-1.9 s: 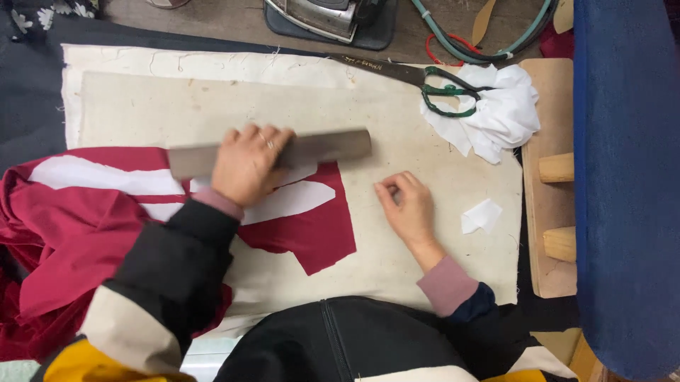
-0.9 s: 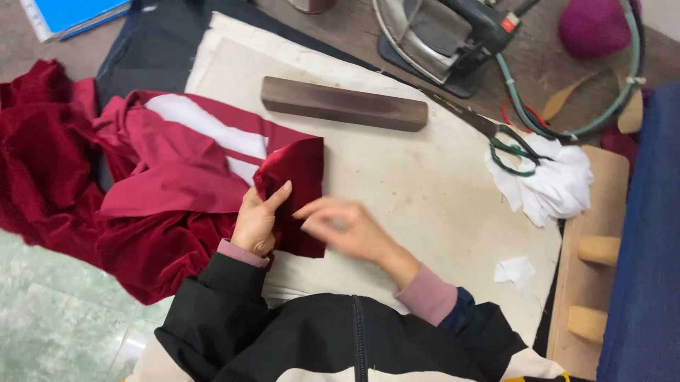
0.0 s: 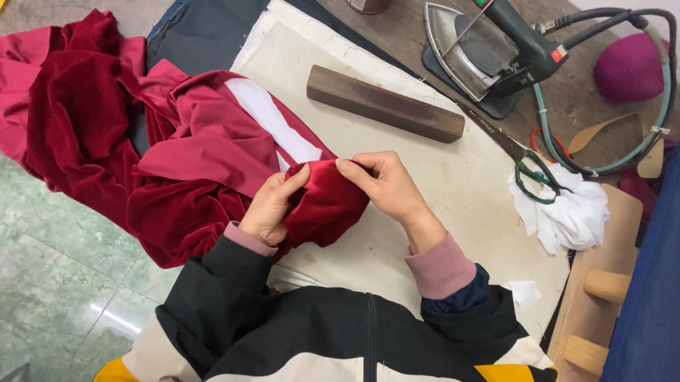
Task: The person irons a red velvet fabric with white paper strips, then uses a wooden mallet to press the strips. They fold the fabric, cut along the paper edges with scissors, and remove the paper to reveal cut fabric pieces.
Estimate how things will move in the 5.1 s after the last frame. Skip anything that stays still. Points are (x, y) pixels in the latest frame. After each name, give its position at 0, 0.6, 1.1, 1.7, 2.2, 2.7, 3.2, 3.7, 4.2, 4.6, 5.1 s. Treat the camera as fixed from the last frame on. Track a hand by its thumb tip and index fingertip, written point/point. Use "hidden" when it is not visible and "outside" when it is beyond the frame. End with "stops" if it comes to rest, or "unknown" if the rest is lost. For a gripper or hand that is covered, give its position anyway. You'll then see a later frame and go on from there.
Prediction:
red velvet fabric with white strips: (186, 154) (188, 158) (190, 161) (197, 156) (220, 158) (258, 174) (260, 172) (281, 167) (244, 181) (235, 178) (245, 182)
left hand: (313, 167)/(320, 181) (308, 161)/(322, 177) (299, 160)/(317, 172) (325, 178)/(330, 191) (357, 195)/(360, 210) (417, 246)/(427, 223) (273, 120)/(273, 106) (277, 139)/(271, 122) (346, 208)/(351, 202) (343, 200)/(305, 148) (355, 175)/(344, 173)
right hand: (338, 166)/(342, 187) (345, 161)/(338, 187) (335, 171)/(334, 186) (343, 174)/(345, 187) (410, 160)/(387, 163) (449, 214)/(441, 212) (436, 214)/(434, 216) (468, 202)/(476, 212) (403, 210)/(403, 208) (406, 196)/(408, 182) (431, 191)/(430, 192)

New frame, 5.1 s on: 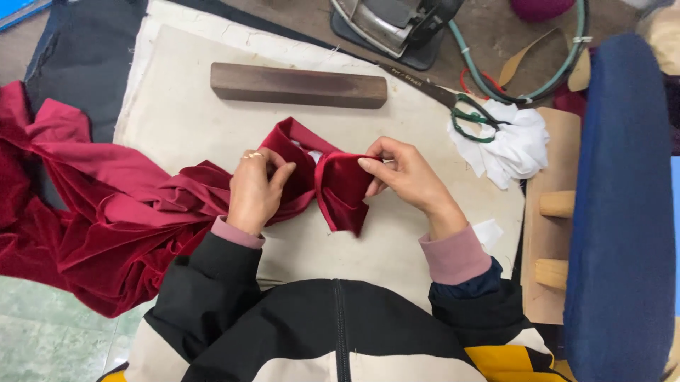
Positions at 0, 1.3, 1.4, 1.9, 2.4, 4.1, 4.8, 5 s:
red velvet fabric with white strips: (170, 207) (210, 228) (209, 230) (207, 231) (200, 231) (246, 211) (250, 185) (230, 183)
left hand: (290, 167)/(278, 167) (339, 168)/(327, 140) (340, 171)/(327, 142) (342, 179)/(328, 142) (344, 184)/(325, 139) (80, 107)/(83, 116) (125, 66)/(110, 82) (167, 65)/(158, 54)
right hand: (361, 164)/(363, 164) (405, 176)/(404, 176) (402, 179)/(401, 179) (399, 174)/(391, 180) (395, 179)/(388, 183) (432, 197)/(442, 186) (400, 211)/(394, 203) (430, 178)/(421, 170)

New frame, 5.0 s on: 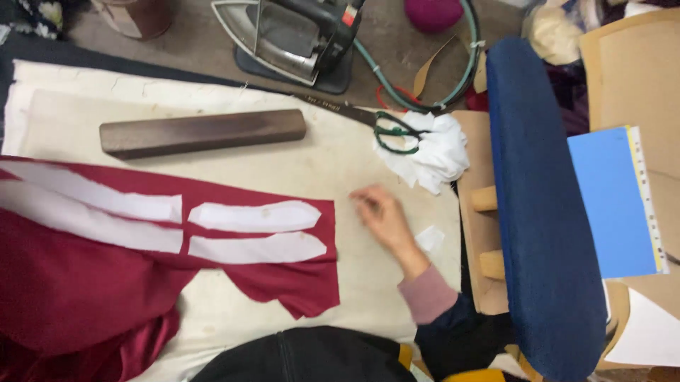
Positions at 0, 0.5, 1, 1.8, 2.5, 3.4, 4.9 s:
dark wooden pressing block: (203, 134) (201, 128) (165, 113) stops
red velvet fabric with white strips: (138, 260) (159, 225) (159, 225) (129, 260) (140, 254) (176, 256) (187, 240)
green-handled tailor scissors: (371, 119) (374, 120) (373, 111) (372, 111) (398, 258) (390, 261) (389, 259)
left hand: (52, 133)/(38, 123) (181, 141)/(191, 107) (242, 220)/(252, 200) (293, 290)/(295, 288) (311, 277)/(309, 255) (303, 259)/(304, 238) (302, 254)/(300, 230)
right hand: (360, 203)/(350, 197) (390, 136)/(382, 122) (392, 126)/(390, 115) (355, 131)/(364, 116) (408, 260)/(409, 282) (386, 264)/(391, 274) (386, 267)/(399, 280)

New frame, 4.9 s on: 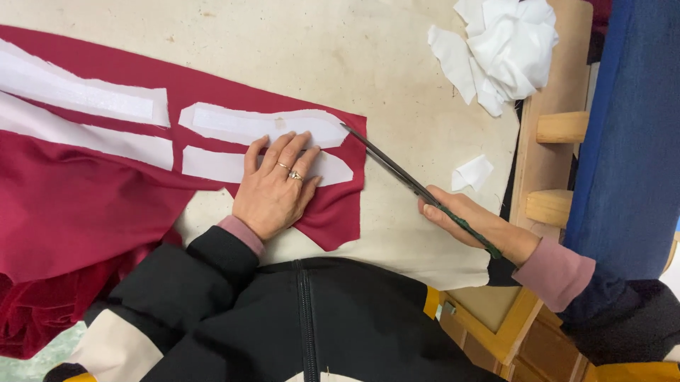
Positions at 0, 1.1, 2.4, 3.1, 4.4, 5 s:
red velvet fabric with white strips: (138, 164) (139, 167) (129, 160) (137, 150) stops
green-handled tailor scissors: (425, 194) (424, 193) (425, 197) (421, 185) (424, 150) (424, 133)
left hand: (318, 178)/(317, 149) (317, 179)/(316, 151) (317, 178)/(317, 149) (305, 175)/(307, 145) (304, 171)/(306, 143) (311, 178)/(304, 141)
right hand: (420, 202)/(430, 218) (419, 202)/(426, 216) (426, 207)/(413, 206) (424, 196)/(411, 200) (432, 155)/(425, 171) (425, 146)/(450, 150)

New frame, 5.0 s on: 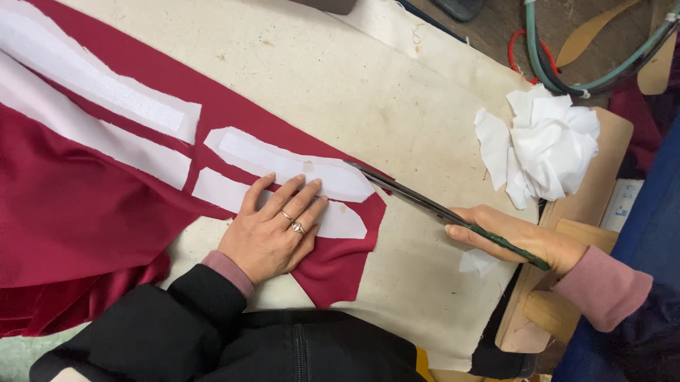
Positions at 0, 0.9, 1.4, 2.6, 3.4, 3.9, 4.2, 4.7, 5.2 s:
red velvet fabric with white strips: (143, 170) (133, 173) (133, 172) (107, 174) (99, 174) (102, 174) (96, 177) (92, 173) (83, 171)
green-handled tailor scissors: (446, 215) (440, 189) (441, 186) (411, 189) (416, 201) (383, 194) (380, 195) (378, 195) (358, 188)
left hand: (321, 234)/(325, 196) (320, 230)/(322, 196) (321, 230)/(320, 197) (308, 227)/(309, 206) (257, 177)/(270, 139) (226, 202)/(227, 169) (224, 188)/(234, 147) (222, 190)/(233, 149) (220, 190)/(226, 149)
right hand: (446, 230)/(468, 240) (438, 211)/(460, 205) (438, 207)/(464, 201) (411, 202)/(436, 212) (417, 220)/(431, 222) (377, 207)/(391, 220) (373, 210)/(389, 219) (372, 204)/(393, 223) (345, 197)/(375, 214)

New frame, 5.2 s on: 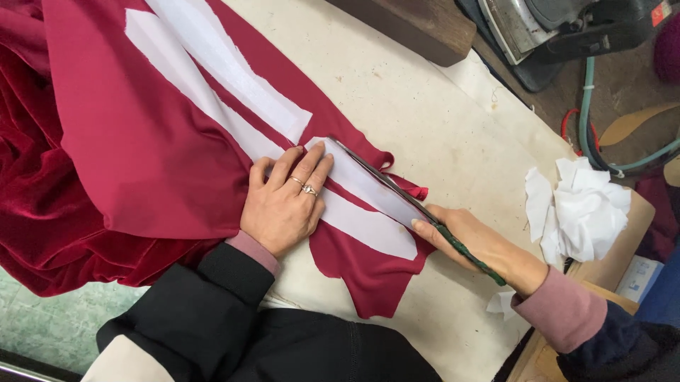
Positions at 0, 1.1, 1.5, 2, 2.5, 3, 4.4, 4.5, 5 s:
red velvet fabric with white strips: (212, 149) (203, 146) (189, 148) (188, 158) (190, 158) (190, 159) (223, 167) (224, 166) (227, 174)
green-handled tailor scissors: (425, 213) (448, 178) (441, 85) (428, 61) (416, 52) (411, 52) (531, 278) (528, 281) (530, 265)
left hand: (313, 189)/(332, 155) (314, 184)/(313, 162) (315, 183)/(309, 161) (308, 176)/(300, 168) (308, 175)/(296, 174) (306, 175)/(296, 175) (333, 222)/(347, 202) (357, 248)/(372, 230) (379, 269)/(384, 250)
right hand: (413, 219)/(434, 240) (448, 199)/(457, 206) (442, 116)/(461, 92) (445, 93)/(455, 43) (428, 84)/(438, 38) (421, 79)/(435, 35) (529, 304)/(545, 298) (524, 305)/(541, 299) (530, 285)/(540, 298)

